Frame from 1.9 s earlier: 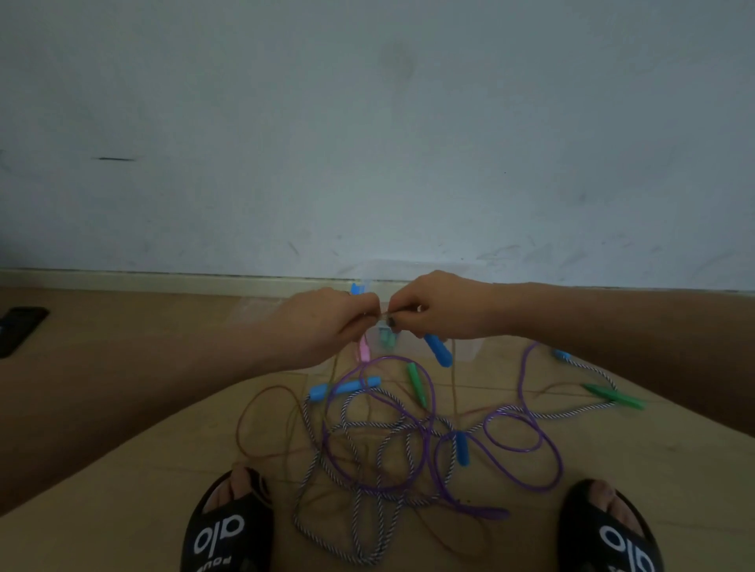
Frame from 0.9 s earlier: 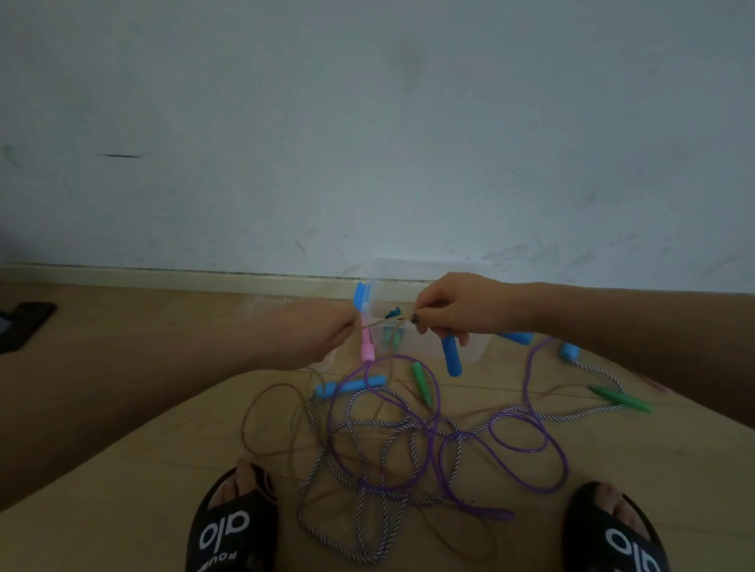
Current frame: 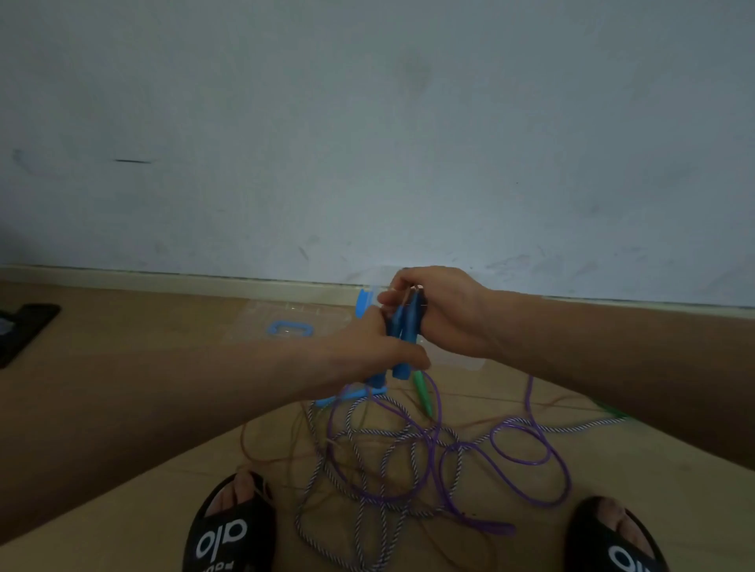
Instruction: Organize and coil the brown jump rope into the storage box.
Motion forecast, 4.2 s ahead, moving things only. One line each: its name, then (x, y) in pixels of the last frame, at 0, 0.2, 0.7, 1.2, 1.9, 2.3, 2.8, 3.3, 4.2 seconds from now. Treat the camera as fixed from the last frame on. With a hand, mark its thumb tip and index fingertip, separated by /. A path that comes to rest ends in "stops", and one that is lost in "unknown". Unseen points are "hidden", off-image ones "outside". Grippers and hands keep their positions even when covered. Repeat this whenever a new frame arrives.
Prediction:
brown jump rope with blue handles: (405, 330) (400, 324) (397, 319) (384, 318) (371, 301) (360, 309) (359, 339) (415, 332) (362, 307)
left hand: (436, 364)/(411, 327) (419, 358)/(406, 335) (384, 336)/(376, 332) (383, 329)/(378, 325) (367, 309)/(354, 325) (352, 321)/(340, 337) (397, 355)/(376, 333) (436, 352)/(404, 333) (371, 281)/(352, 332)
right hand: (397, 288)/(391, 290) (399, 285)/(386, 287) (410, 300)/(403, 301) (387, 283)/(407, 319) (400, 275)/(407, 303) (401, 335)/(390, 336) (369, 342)/(383, 360) (387, 282)/(414, 309) (376, 334)/(394, 362)

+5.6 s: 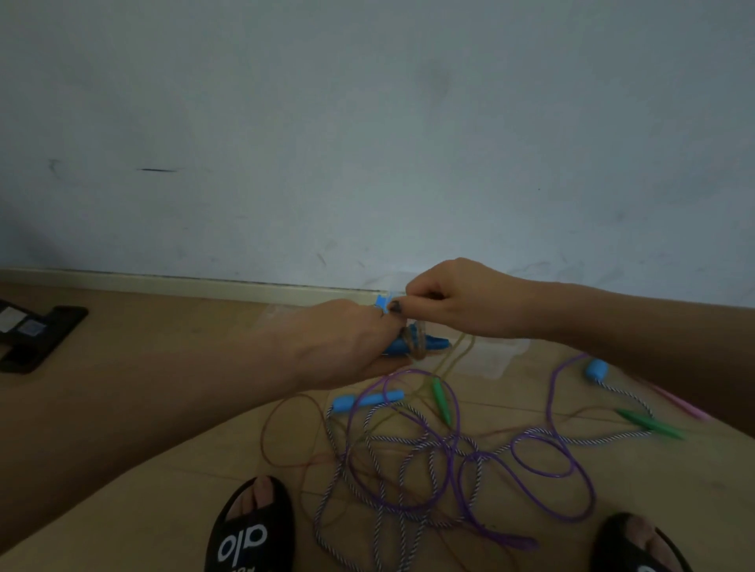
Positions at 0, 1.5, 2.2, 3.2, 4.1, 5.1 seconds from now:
brown jump rope with blue handles: (413, 342) (433, 336) (387, 344) (376, 309) (424, 318) (420, 362)
left hand: (415, 352)/(410, 314) (417, 338)/(413, 316) (364, 347)/(366, 329) (363, 325)/(353, 307) (411, 330)/(407, 294) (398, 364)/(403, 341)
right hand: (393, 299)/(440, 313) (393, 286)/(432, 314) (369, 360)/(413, 387) (396, 349)/(415, 392) (416, 322)/(421, 328) (375, 280)/(428, 298)

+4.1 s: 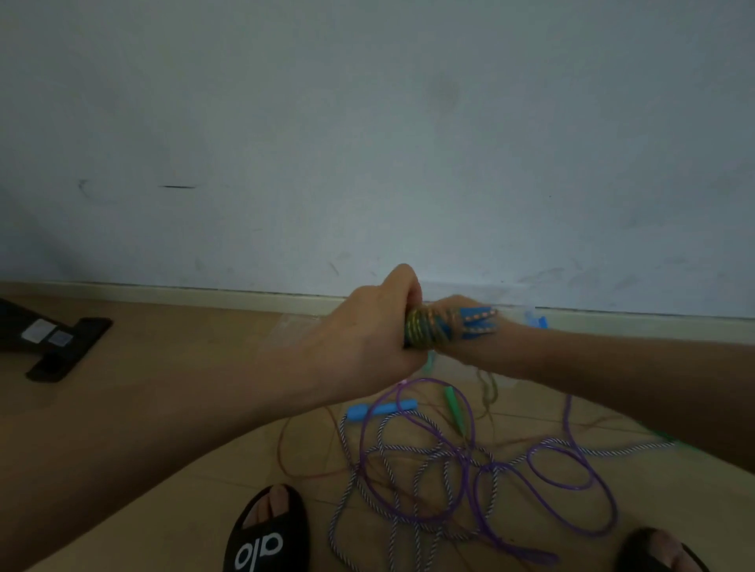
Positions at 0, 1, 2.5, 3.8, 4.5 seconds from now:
brown jump rope with blue handles: (434, 327) (431, 371) (379, 305) (388, 323) (418, 354)
left hand: (421, 339)/(416, 304) (409, 372)/(414, 350) (388, 348)/(378, 333) (394, 368)/(385, 356) (460, 374)/(433, 366)
right hand: (426, 331)/(432, 337) (385, 290)/(438, 307) (424, 343)/(461, 382) (419, 326)/(432, 362) (401, 310)/(459, 326)

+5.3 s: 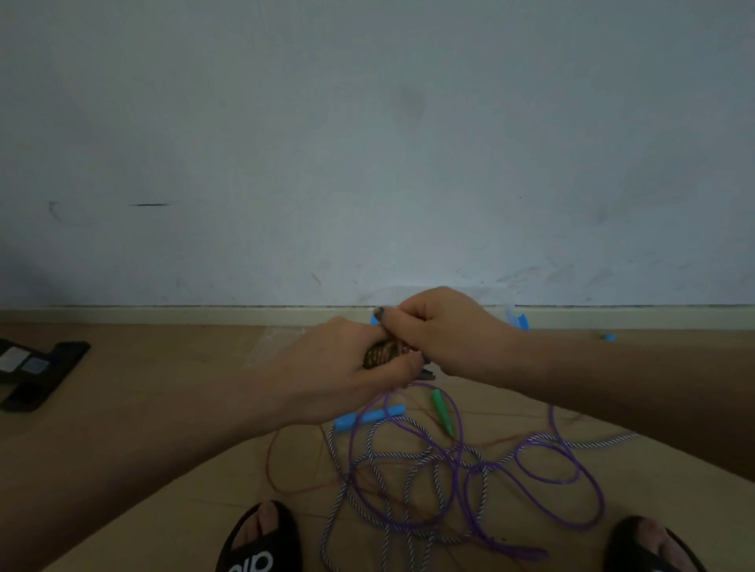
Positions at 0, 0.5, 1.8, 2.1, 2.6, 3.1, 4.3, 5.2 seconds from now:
brown jump rope with blue handles: (387, 355) (395, 384) (381, 369) (379, 368) (383, 369) (388, 361) stops
left hand: (423, 351)/(399, 368) (408, 340)/(392, 387) (396, 322)/(373, 372) (386, 324)/(386, 354) (390, 334)/(399, 357) (393, 319)/(398, 362) (392, 323)/(406, 366) (390, 328)/(403, 379)
right hand: (376, 305)/(415, 344) (379, 320)/(402, 349) (411, 326)/(400, 324) (410, 326)/(398, 328) (408, 337)/(403, 338) (418, 324)/(402, 330) (412, 322)/(395, 318) (416, 326)/(403, 311)

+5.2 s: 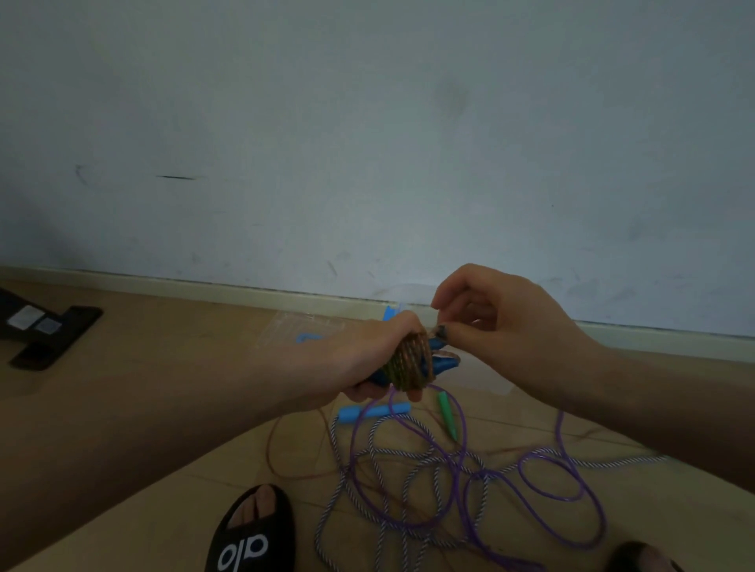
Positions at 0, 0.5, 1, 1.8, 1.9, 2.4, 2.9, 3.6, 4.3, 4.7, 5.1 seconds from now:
brown jump rope with blue handles: (409, 361) (417, 345) (416, 360) (416, 356) (417, 355) (421, 353) (423, 350) (423, 351) (421, 336) (418, 339) (413, 341)
left hand: (416, 325)/(424, 379) (428, 301)/(437, 320) (440, 327)/(443, 336) (436, 318)/(434, 332) (437, 316)/(433, 330) (435, 310)/(432, 327) (436, 307)/(438, 326) (437, 306)/(441, 325) (427, 296)/(431, 310) (421, 302)/(427, 324) (416, 297)/(422, 326)
right hand: (445, 326)/(435, 310) (450, 313)/(454, 287) (447, 331)/(457, 304) (442, 315)/(440, 325) (441, 312)/(440, 321) (447, 313)/(439, 297) (441, 308)/(436, 297) (438, 307)/(438, 301) (435, 306)/(450, 295) (444, 323)/(437, 316) (448, 333)/(431, 324)

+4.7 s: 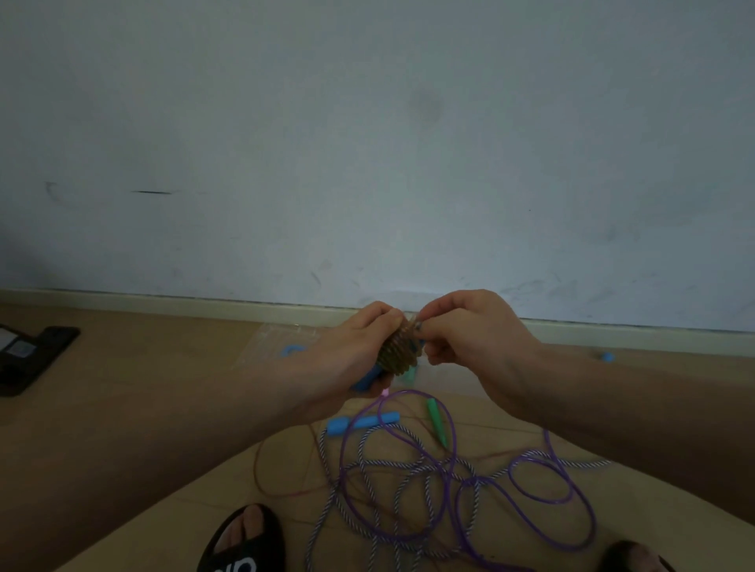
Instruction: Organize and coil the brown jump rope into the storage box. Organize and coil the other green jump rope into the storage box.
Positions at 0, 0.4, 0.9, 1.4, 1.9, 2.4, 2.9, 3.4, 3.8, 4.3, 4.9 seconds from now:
brown jump rope with blue handles: (399, 350) (394, 353) (397, 353) (414, 311) (437, 338) (429, 366) (429, 359) (430, 351) (430, 351) hidden hidden
green-handled jump rope with reddish cord: (438, 422) (438, 422) (438, 422) (438, 422) (438, 422) (438, 422) (438, 422) (438, 422) (438, 431) (408, 370) (418, 341)
left hand: (400, 314)/(408, 336) (396, 308)/(403, 337) (397, 307)/(407, 352) (413, 286)/(429, 296) (394, 328)/(388, 311) (383, 331)/(388, 322) (392, 335)/(389, 311) (381, 431)/(379, 412) (400, 423)/(398, 406) (402, 390)/(400, 380) (428, 345)/(400, 364)
right hand: (424, 334)/(417, 328) (428, 344)/(411, 336) (432, 340)/(414, 334) (408, 297)/(406, 308) (428, 331)/(437, 333) (427, 350)/(431, 361) (424, 329)/(428, 326) (454, 470)/(449, 448) (444, 473)/(447, 462) (410, 365)/(406, 358) (427, 414)/(405, 361)

